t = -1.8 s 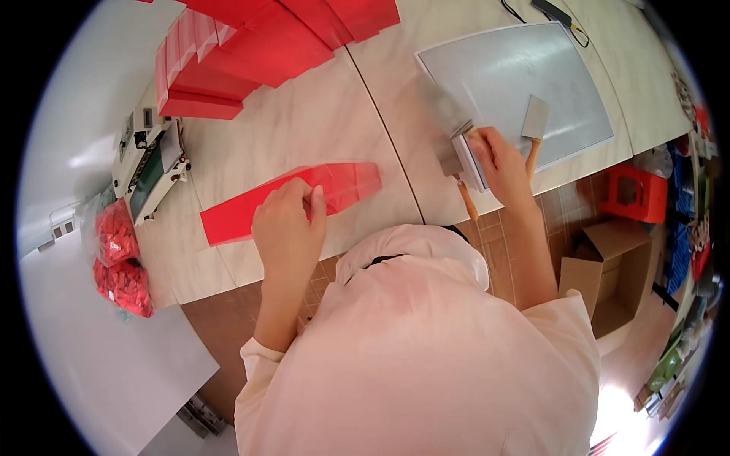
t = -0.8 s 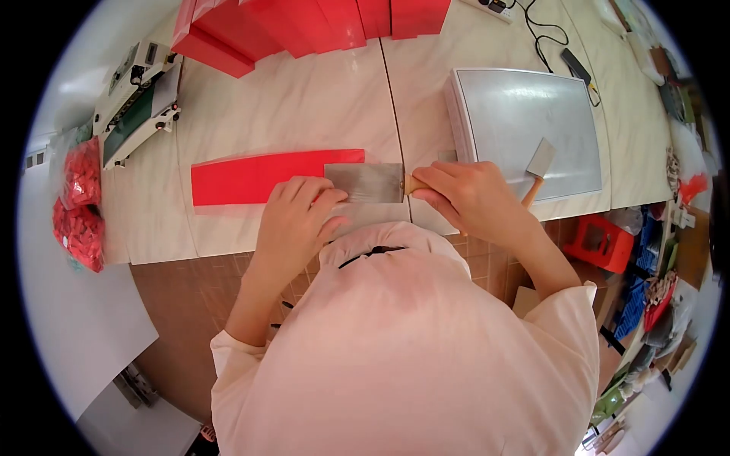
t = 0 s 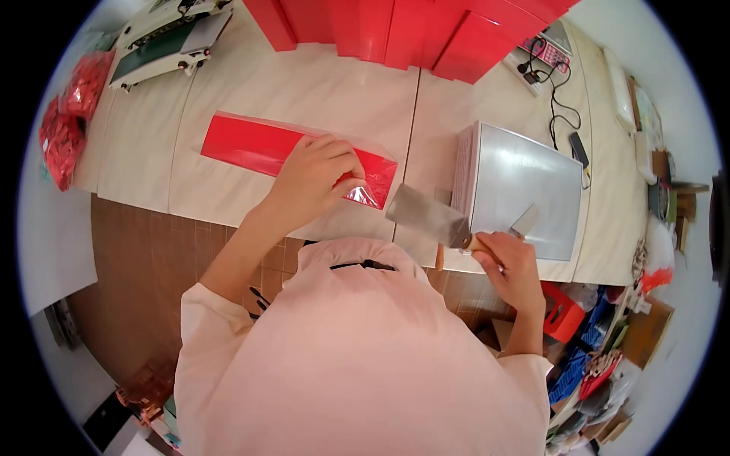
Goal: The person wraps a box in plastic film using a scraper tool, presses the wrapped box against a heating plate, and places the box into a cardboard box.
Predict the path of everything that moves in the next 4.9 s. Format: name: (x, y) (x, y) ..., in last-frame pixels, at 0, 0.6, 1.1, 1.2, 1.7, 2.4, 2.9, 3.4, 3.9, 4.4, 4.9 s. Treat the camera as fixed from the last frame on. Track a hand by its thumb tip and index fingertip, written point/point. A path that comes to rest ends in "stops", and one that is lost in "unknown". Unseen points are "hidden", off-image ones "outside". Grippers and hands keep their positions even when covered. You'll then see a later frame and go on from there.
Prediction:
red box in clear plastic film: (299, 156) (297, 158) (293, 164) (292, 164) (293, 159) (300, 154) (306, 163) (361, 188) (337, 175) (320, 165) (312, 162)
metal scraper with wooden handle: (452, 228) (420, 200) (416, 186) (418, 187) (515, 199) (502, 201) stops
metal scraper with wooden handle: (520, 228) (520, 228) (520, 228) (520, 228) (520, 228) (520, 228) (520, 228) (519, 235) (478, 249) (421, 252) (404, 223)
left hand: (359, 185)/(352, 179) (354, 157)/(353, 144) (372, 165)/(368, 160) (369, 168)/(367, 164) (161, 130)/(178, 114) (188, 184)/(216, 165) (332, 239)/(342, 225) (361, 221)/(356, 217) (381, 218)/(369, 219) (358, 188)/(352, 185) (346, 193)/(353, 192)
right hand: (474, 254)/(478, 239) (446, 217)/(449, 207) (441, 200)/(442, 193) (445, 199)/(446, 192) (519, 210)/(510, 214) (360, 178)/(362, 162) (377, 123)/(335, 146) (522, 239)/(529, 250) (492, 278)/(499, 273) (438, 277)/(447, 270) (422, 248)/(430, 243)

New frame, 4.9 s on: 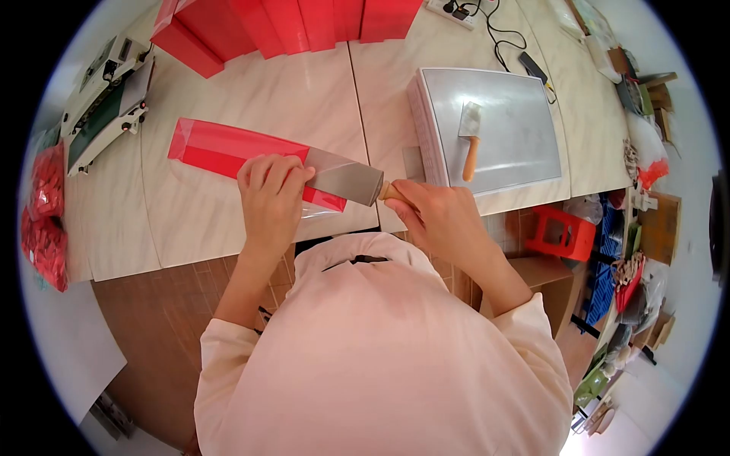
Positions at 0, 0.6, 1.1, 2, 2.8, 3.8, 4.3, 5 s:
red box in clear plastic film: (258, 160) (258, 161) (248, 163) (245, 157) (251, 155) (251, 155) (242, 166) (237, 163)
metal scraper with wooden handle: (370, 186) (428, 190) (370, 192) (379, 204) (340, 235) (369, 232) (289, 181) (274, 197)
left hand: (300, 176)/(305, 172) (299, 182)/(302, 178) (305, 215)/(301, 198) (310, 191)/(302, 184) (291, 178)/(280, 173) (154, 137)/(163, 128) (147, 148)/(187, 115) (147, 154)/(183, 122)
right hand: (393, 203)/(401, 195) (452, 202)/(452, 196) (390, 211)/(397, 199) (407, 223)/(411, 209) (374, 249)/(379, 235) (396, 253)/(403, 241) (321, 194)/(339, 193) (313, 205)/(322, 197)

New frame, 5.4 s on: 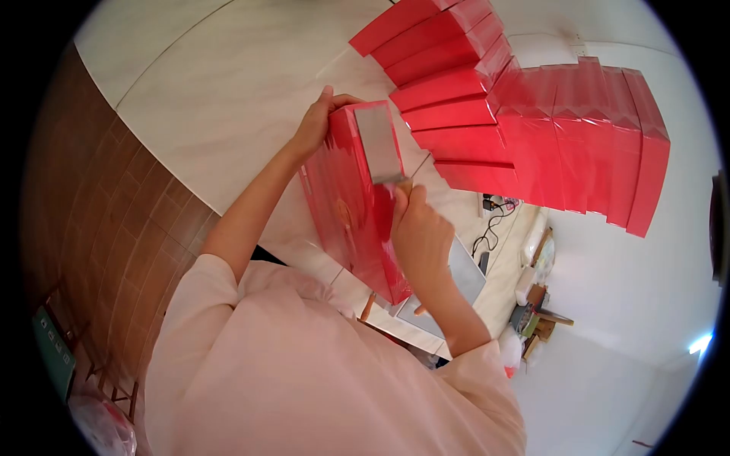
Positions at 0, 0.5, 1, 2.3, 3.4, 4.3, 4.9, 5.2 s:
red box in clear plastic film: (356, 199) (362, 198) (361, 206) (339, 180) (359, 214) (391, 232) (423, 270) (424, 274)
metal scraper with wooden handle: (387, 169) (385, 174) (372, 121) (427, 309) (443, 312) stops
left hand: (330, 85)/(364, 106) (328, 85)/(359, 106) (319, 82)/(346, 95) (312, 78)/(329, 85) (297, 228)/(306, 238) (342, 144)/(349, 121) (445, 222)/(459, 189) (438, 277)/(450, 273)
right hand: (394, 193)/(410, 206) (396, 201)/(407, 200) (387, 143)/(398, 148) (437, 323)/(440, 325) (340, 133)/(375, 99) (401, 300)/(429, 281) (459, 297)/(466, 290) (456, 306)/(461, 305)

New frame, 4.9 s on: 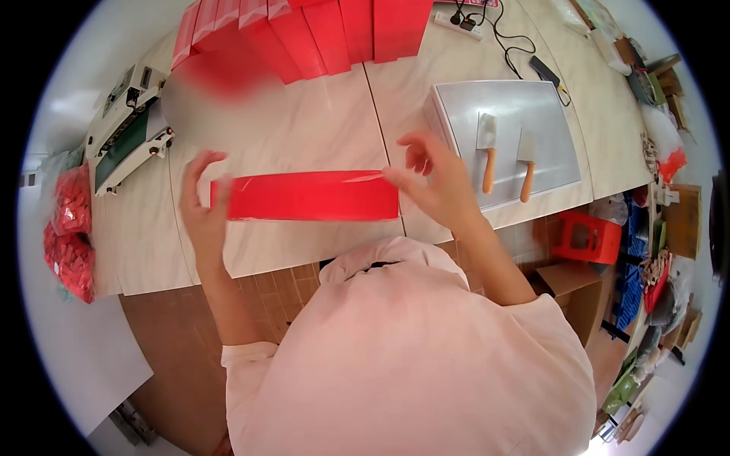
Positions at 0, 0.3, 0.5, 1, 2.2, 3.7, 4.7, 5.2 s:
red box in clear plastic film: (306, 196) (315, 195) (330, 194) (343, 194) (335, 196) (304, 199) stops
metal scraper with wooden handle: (488, 149) (488, 149) (488, 149) (491, 148) (475, 173) (459, 197) (427, 201) (462, 211)
left hand: (224, 180)/(216, 150) (350, 174)/(356, 158) (354, 149)/(354, 144) (406, 219)/(392, 216) (394, 182)/(380, 186) (354, 184)/(349, 177) (365, 213)/(361, 207) (363, 200)/(357, 194)
right hand: (404, 162)/(409, 146) (413, 173)/(418, 167) (468, 151)/(471, 150) (490, 161)/(503, 168) (486, 191)/(490, 187) (474, 212)/(479, 206) (443, 214)/(452, 207) (490, 224)/(492, 216)

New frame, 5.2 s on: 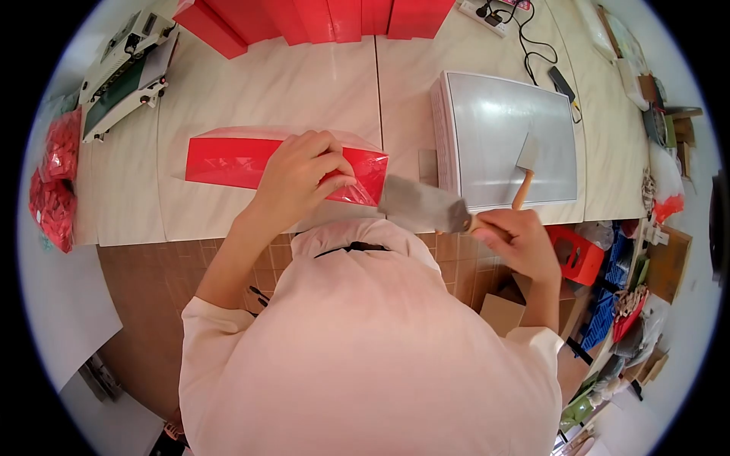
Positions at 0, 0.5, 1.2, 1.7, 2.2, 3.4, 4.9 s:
red box in clear plastic film: (286, 166) (288, 166) (285, 169) (282, 171) (287, 169) (260, 155) (248, 159)
metal scraper with wooden handle: (452, 214) (412, 201) (406, 177) (424, 181) (499, 154) (489, 160) (489, 160)
metal scraper with wooden handle: (526, 170) (526, 170) (526, 170) (526, 170) (526, 170) (526, 170) (389, 225)
left hand: (345, 182)/(340, 174) (333, 157)/(329, 150) (357, 143)/(356, 125) (324, 155)/(326, 153) (146, 173)/(160, 152) (309, 222)/(315, 204) (301, 192)/(290, 198)
right hand: (479, 231)/(483, 224) (436, 220)/(443, 211) (430, 193)/(436, 183) (463, 184)/(464, 190) (504, 165)/(496, 172) (327, 118)/(311, 136) (414, 250)/(417, 230)

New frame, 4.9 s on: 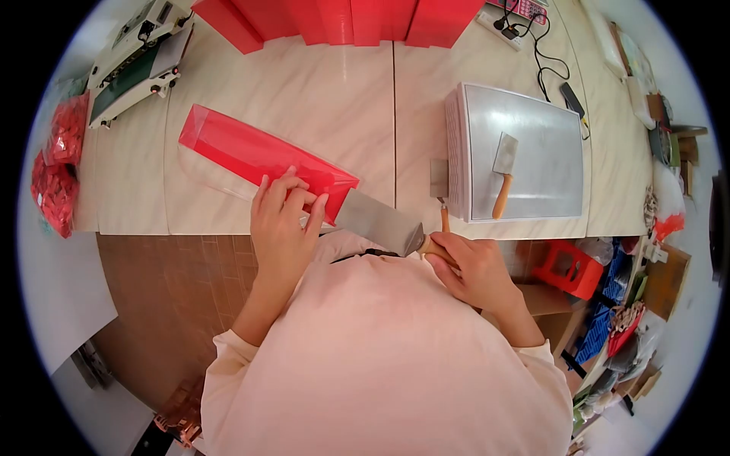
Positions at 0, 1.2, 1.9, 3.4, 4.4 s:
metal scraper with wooden handle: (408, 236) (407, 225) (362, 211) (375, 252) (391, 227)
left hand: (321, 198)/(310, 203) (284, 193)/(285, 189) (293, 224)/(290, 205) (312, 190)/(300, 178) (153, 138)/(172, 122)
right hand: (430, 261)/(435, 242) (425, 248)/(432, 241) (377, 234)/(391, 232) (390, 265)/(395, 256) (402, 252)/(418, 251)

